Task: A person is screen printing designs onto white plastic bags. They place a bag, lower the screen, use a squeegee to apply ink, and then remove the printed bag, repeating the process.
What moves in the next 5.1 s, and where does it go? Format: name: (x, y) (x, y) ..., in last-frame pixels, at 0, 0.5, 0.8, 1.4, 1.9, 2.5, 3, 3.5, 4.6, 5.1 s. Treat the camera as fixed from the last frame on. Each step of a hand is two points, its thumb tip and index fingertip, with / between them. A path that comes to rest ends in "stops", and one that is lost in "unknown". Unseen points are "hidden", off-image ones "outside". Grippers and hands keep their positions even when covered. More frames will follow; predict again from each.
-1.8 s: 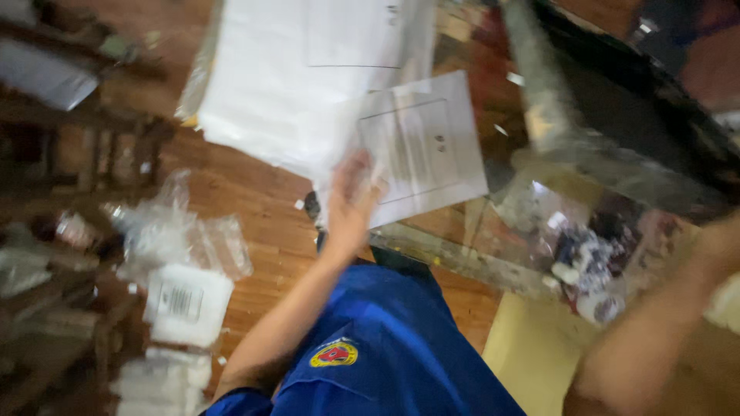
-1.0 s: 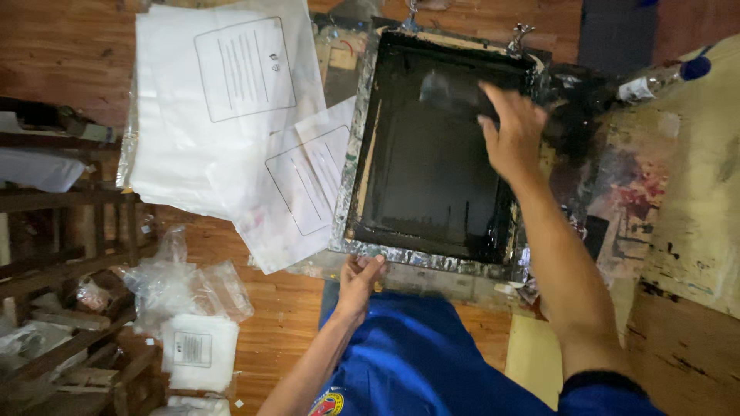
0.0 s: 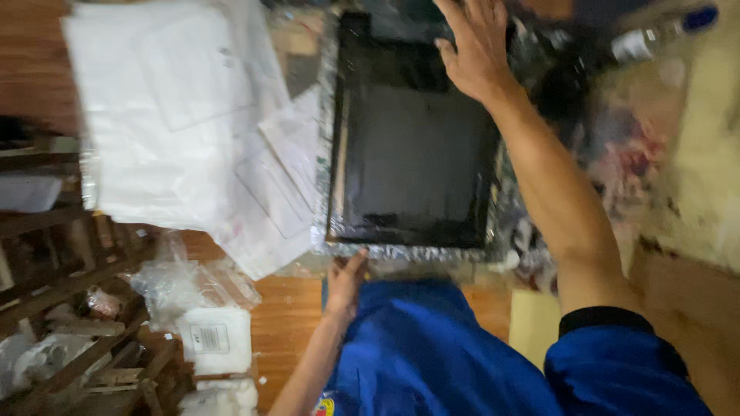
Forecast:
small dark rag: hidden hidden hidden (518, 256) (316, 260) (206, 255) (196, 266) (146, 268) (81, 212) (80, 201)
left hand: (364, 251)/(359, 253) (365, 250)/(352, 255) (367, 251)/(350, 253) (322, 270)/(309, 266) (197, 256)/(180, 258) (135, 228)/(125, 230) (110, 179)/(92, 177) (131, 121)/(119, 115) (54, 154)/(45, 146) (111, 218)/(116, 216)
right hand: (436, 37)/outside (515, 266)/(533, 241) (495, 269)/(509, 249) (501, 274)/(521, 245) (317, 267)/(305, 253) (207, 264)/(202, 246) (198, 269)/(191, 254) (135, 265)/(144, 256) (83, 220)/(71, 197) (81, 211)/(72, 188)

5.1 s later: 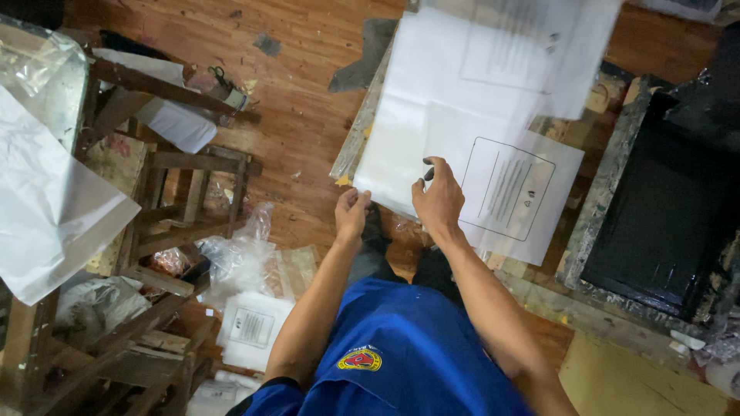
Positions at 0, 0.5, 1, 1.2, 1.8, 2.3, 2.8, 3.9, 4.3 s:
blank white plastic bags: (445, 110) (445, 110) (442, 116) (437, 131) (435, 141) (428, 156) (437, 161) (427, 194) (445, 205)
small dark rag: (428, 174) (422, 160) (433, 228) (477, 244) (462, 243) (451, 255) (442, 265) hidden hidden
left hand: (370, 191)/(357, 189) (383, 181)/(372, 189) (401, 182)/(391, 190) (383, 188)/(370, 188) (379, 207)/(360, 201) (373, 213)/(364, 209) (382, 222)/(374, 221) (391, 214)/(378, 199) (389, 198)/(381, 185)
right hand: (422, 183)/(426, 161) (417, 171)/(421, 157) (425, 223)/(427, 213) (465, 244)/(474, 233) (451, 238)/(461, 232) (438, 255)/(447, 245) (431, 263)/(435, 254) (491, 202)/(487, 207) (510, 249)/(527, 249)

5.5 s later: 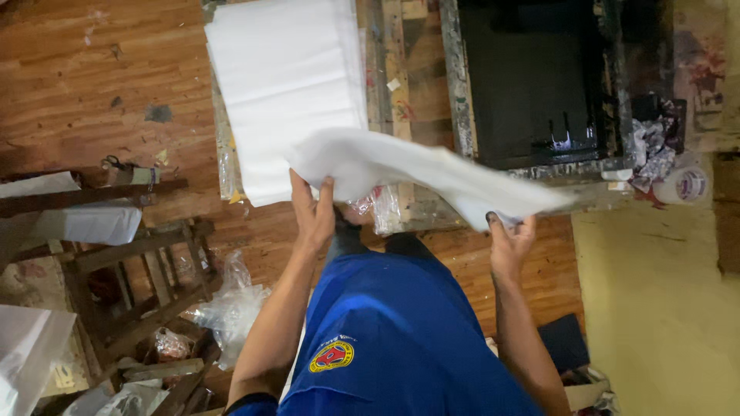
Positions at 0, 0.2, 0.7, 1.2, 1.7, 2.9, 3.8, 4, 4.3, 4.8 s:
blank white plastic bags: (422, 171) (433, 200) (447, 217) (454, 211) (463, 221) (429, 221) (496, 327) (567, 325) (606, 325) (606, 303)
small dark rag: hidden (516, 213) (531, 211) (538, 218) (556, 217) hidden hidden hidden hidden hidden
left hand: (325, 180)/(310, 160) (343, 184)/(330, 165) (357, 195)/(350, 180) (375, 197)/(368, 182) (371, 205)/(357, 194) (357, 263)/(349, 255) (490, 357)/(473, 342) (552, 347)/(567, 328) (592, 341)/(595, 338) (597, 310)/(598, 308)
right hand: (490, 213)/(510, 198) (505, 214)/(518, 208) (523, 213)/(525, 206) (530, 223)/(534, 213) (558, 224)/(560, 213) (511, 185)/(516, 180) (525, 338)/(523, 333) (576, 344)/(570, 339) (628, 332)/(627, 328) (624, 306)/(623, 299)

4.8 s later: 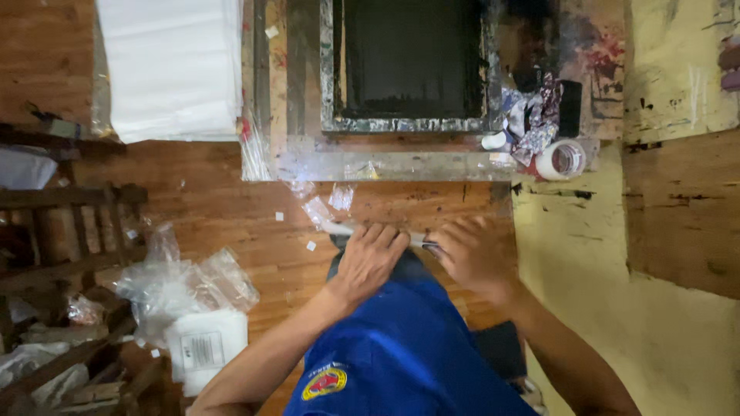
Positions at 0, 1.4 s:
ink-stained screen printing frame: (410, 49) outside
blank white plastic bags: (410, 238) (432, 57)
left hand: (399, 243)/(401, 243) (414, 33)/(422, 30)
right hand: (429, 243)/(430, 236) outside

